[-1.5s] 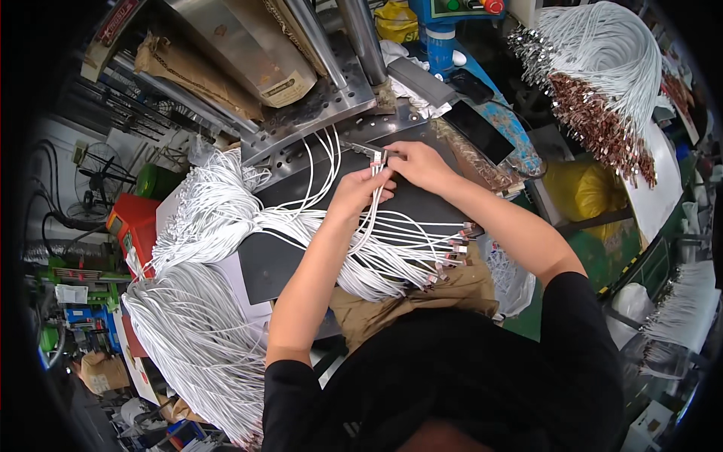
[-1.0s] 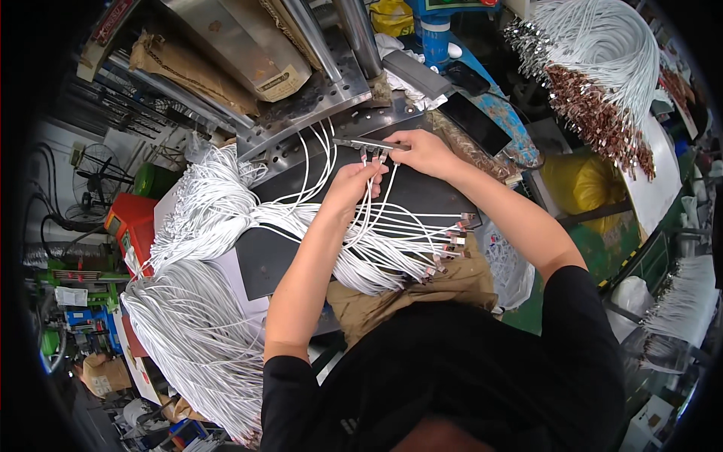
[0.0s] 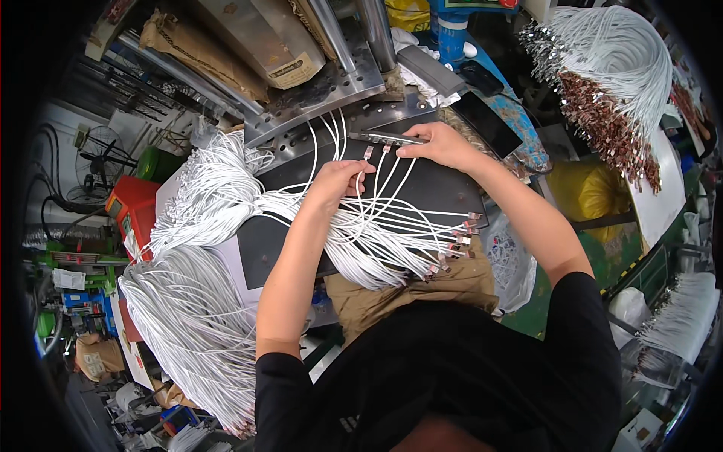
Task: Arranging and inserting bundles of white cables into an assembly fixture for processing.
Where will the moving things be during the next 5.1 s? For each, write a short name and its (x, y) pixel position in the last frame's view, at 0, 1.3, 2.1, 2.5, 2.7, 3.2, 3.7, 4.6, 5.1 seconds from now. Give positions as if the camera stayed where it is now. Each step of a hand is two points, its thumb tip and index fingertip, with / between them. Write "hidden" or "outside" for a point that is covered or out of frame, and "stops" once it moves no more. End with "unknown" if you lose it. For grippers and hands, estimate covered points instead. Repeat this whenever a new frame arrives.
metal connector jig bar: (387, 138) (381, 155) (381, 155) (381, 155) (375, 157) hidden hidden (319, 81) hidden
metal connector jig bar: hidden hidden (349, 88) (367, 127) (385, 121) stops
white plastic molding runner: hidden hidden (354, 75) (374, 133) (381, 108) stops
set of four white cables: (330, 138) (318, 111) (274, 128) hidden hidden hidden hidden hidden hidden
set of four white cables: (381, 177) (394, 188) (394, 188) (394, 188) (390, 189) (324, 119) (336, 133) stops
left hand: (364, 163)/(371, 170) (345, 113)/(338, 121) (277, 147)/(274, 146) (286, 176)/(285, 180) (387, 212)/(384, 205) (350, 141)/(341, 150) (315, 108)/(312, 100) (323, 262)/(339, 277) (308, 286)/(317, 287)
right hand: (401, 154)/(403, 146) (387, 108)/(391, 106) (351, 62)/(354, 55) (393, 114)/(394, 100) (414, 138)/(410, 124) (345, 62)/(345, 55) (329, 89)/(328, 74) (487, 132)/(481, 126) (473, 257)/(480, 242)

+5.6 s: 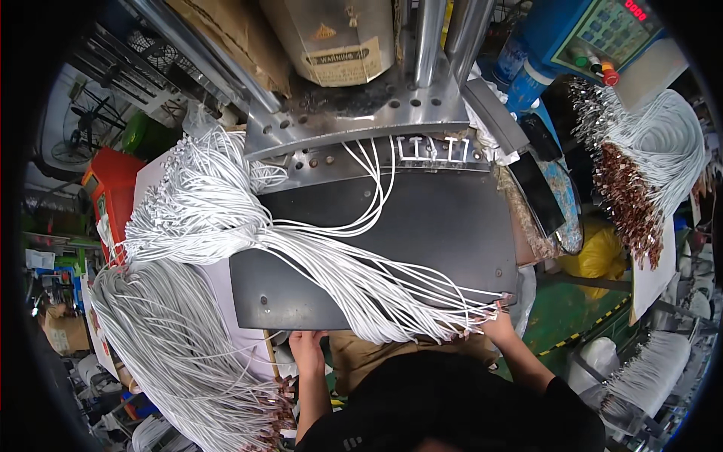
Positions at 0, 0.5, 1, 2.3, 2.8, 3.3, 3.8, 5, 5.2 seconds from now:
tied bundle of white cables: (262, 234) (262, 234) (273, 241) (324, 223) (299, 238) (267, 238) stops
white plastic molding runner: (434, 149) (434, 149) (419, 158) hidden hidden hidden hidden hidden hidden
set of four white cables: hidden hidden hidden hidden hidden (441, 177) (398, 192) (437, 242) (409, 210)
left hand: (307, 319)/(313, 322) (301, 325)/(297, 320) (358, 281)/(383, 247) (344, 228)/(347, 202) (308, 216)/(308, 221) (349, 216)/(339, 221) (349, 189)/(335, 196) (451, 244)/(457, 249) (433, 189)/(440, 190)
right hand: (471, 315)/(470, 305) (516, 288)/(513, 294) (445, 167)/(440, 152) (551, 270)/(542, 270) (401, 224)/(400, 176) (467, 173)/(470, 153) (434, 234)/(432, 211) (459, 182)/(447, 165) (448, 188)/(438, 170)

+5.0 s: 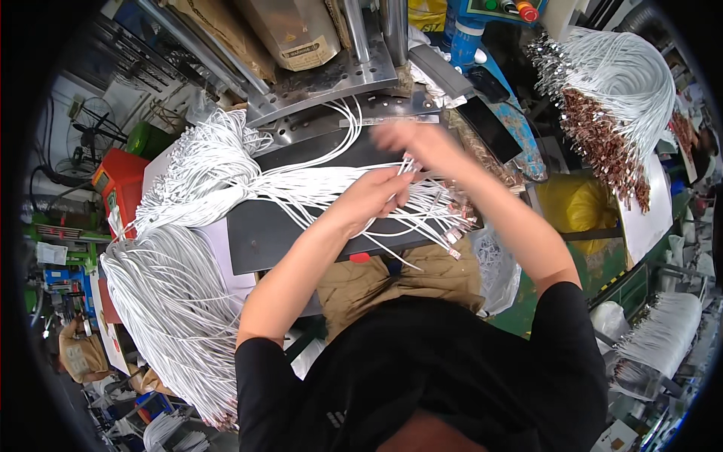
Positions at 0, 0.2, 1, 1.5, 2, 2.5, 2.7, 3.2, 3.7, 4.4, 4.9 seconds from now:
metal connector jig bar: hidden hidden hidden hidden hidden hidden hidden (317, 78) (317, 78) (335, 113) (373, 112)
white plastic molding runner: hidden hidden hidden hidden hidden hidden hidden hidden hidden (346, 117) (372, 101)
set of four white cables: (350, 118) (350, 118) (350, 118) (350, 118) (350, 118) (350, 118) (350, 118) (350, 118) (326, 112) (188, 175) hidden
set of four white cables: (398, 179) (373, 154) (392, 154) (389, 155) (391, 160) stops
left hand: (406, 174)/(416, 182) (387, 133)/(396, 137) (393, 140)/(396, 146) (394, 136)/(396, 144) (394, 140)/(392, 148) (389, 148)/(381, 154) (384, 144)/(379, 152) (377, 141)/(379, 153) (327, 99)/(340, 108) (188, 185)/(191, 194) (304, 139)/(300, 146)
right hand: (407, 123)/(395, 112) (402, 134)/(392, 120) (397, 117)/(389, 121) (398, 122)/(393, 119) (396, 136)/(398, 127) (398, 145)/(400, 135) (398, 147)/(403, 133) (405, 144)/(405, 135) (355, 69)/(358, 59) (356, 98)/(359, 84) (428, 138)/(422, 126)

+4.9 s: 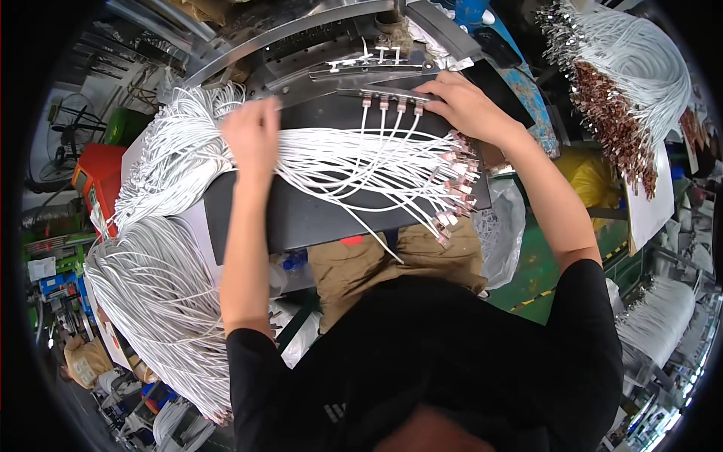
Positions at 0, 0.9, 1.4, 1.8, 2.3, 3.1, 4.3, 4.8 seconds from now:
metal connector jig bar: (386, 94) hidden hidden (300, 37) hidden hidden hidden hidden
tied bundle of white cables: (249, 153) (249, 153) (249, 153) (249, 153) (249, 153) (249, 153) (258, 151) (280, 163)
white plastic molding runner: (365, 60) (365, 60) (365, 60) (368, 74) (379, 99) (379, 99) (477, 226) hidden
set of four white cables: (386, 130) (316, 87) (327, 73) (305, 81) stops
left hand: (283, 107)/(279, 114) (305, 50)/(300, 47) (305, 57)/(297, 34) (308, 156)/(314, 148) (283, 257)/(294, 258) (286, 257)/(301, 259) (268, 133)/(264, 132) (360, 139)/(336, 133)
right hand: (429, 103)/(422, 88) (331, 24)/(330, 14) (335, 49)/(338, 33) (394, 98)/(378, 77) (456, 236)/(454, 234) (448, 233)/(450, 218) (483, 230)/(482, 231) (421, 157)/(427, 122)

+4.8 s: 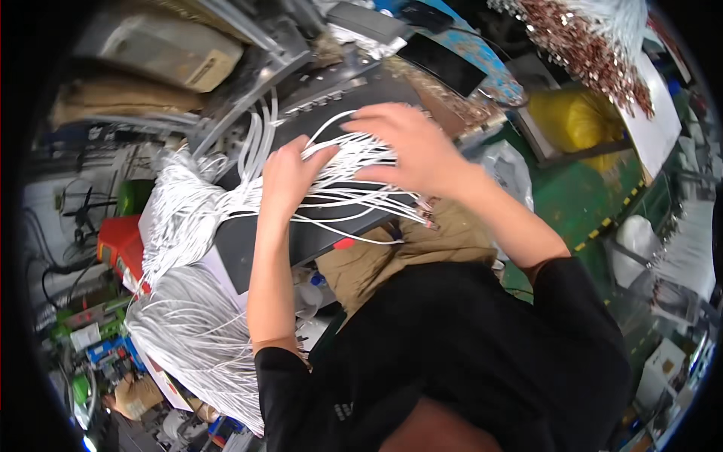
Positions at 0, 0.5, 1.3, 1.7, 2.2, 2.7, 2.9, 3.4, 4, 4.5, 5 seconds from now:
tied bundle of white cables: (254, 197) (220, 211) (211, 209) (219, 211) stops
set of four white cables: hidden (286, 110) (302, 120) (285, 137) (288, 135) (313, 188) (303, 160) (317, 143) (325, 145) (328, 144) (331, 141)
left hand: (326, 151)/(305, 153) (287, 159)/(287, 154) (258, 158)/(255, 158) (267, 147)/(267, 154) (285, 123)/(287, 141) (350, 156)/(366, 164) (320, 126)/(338, 127) (325, 115)/(330, 112) (342, 121)/(350, 125) (339, 127)/(343, 130) (331, 123)/(334, 131)
right hand: (373, 150)/(367, 116) (313, 98)/(288, 62) (370, 100)/(364, 97) (340, 122)/(320, 111) (355, 114)/(335, 109) (323, 123)/(314, 115) (337, 111)/(335, 102) (346, 104)/(334, 85) (345, 94)/(341, 94) (350, 104)/(347, 101) (347, 105)/(352, 98)

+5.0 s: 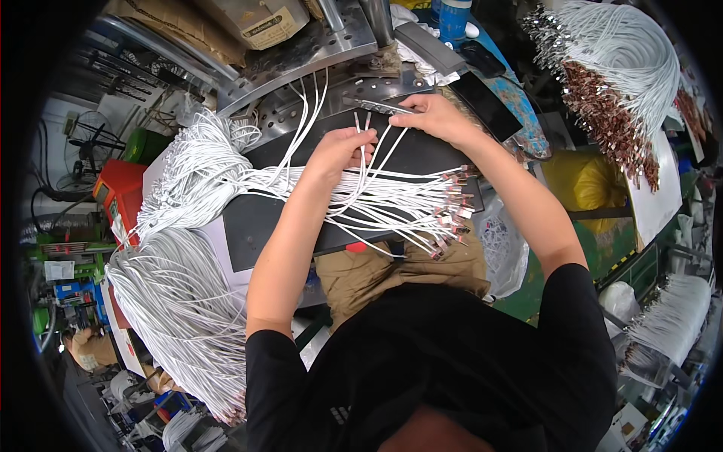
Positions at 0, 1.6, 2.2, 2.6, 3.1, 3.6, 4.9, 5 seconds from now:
metal connector jig bar: (382, 106) (366, 125) (366, 125) (353, 133) (303, 62) hidden hidden hidden
white plastic molding runner: hidden hidden (308, 79) (362, 113) (371, 116) stops
set of four white cables: (312, 102) (328, 85) (154, 187) hidden hidden hidden hidden hidden
set of four white cables: (376, 147) (386, 161) (386, 161) (380, 163) (323, 102) (329, 109) (332, 101) (332, 101)
left hand: (372, 131)/(372, 139) (333, 84)/(346, 96) (142, 190)/(157, 189) (379, 186)/(373, 178) (357, 137)/(346, 144) (308, 87)/(303, 87) (296, 270)/(305, 270) (299, 269)/(306, 269)
right hand: (392, 119)/(396, 115) (371, 22)/(360, 21) (330, 54)/(333, 42) (401, 107)/(398, 92) (342, 41)/(346, 37) (313, 67)/(315, 57) (463, 250)/(465, 236) (469, 252)/(469, 237)

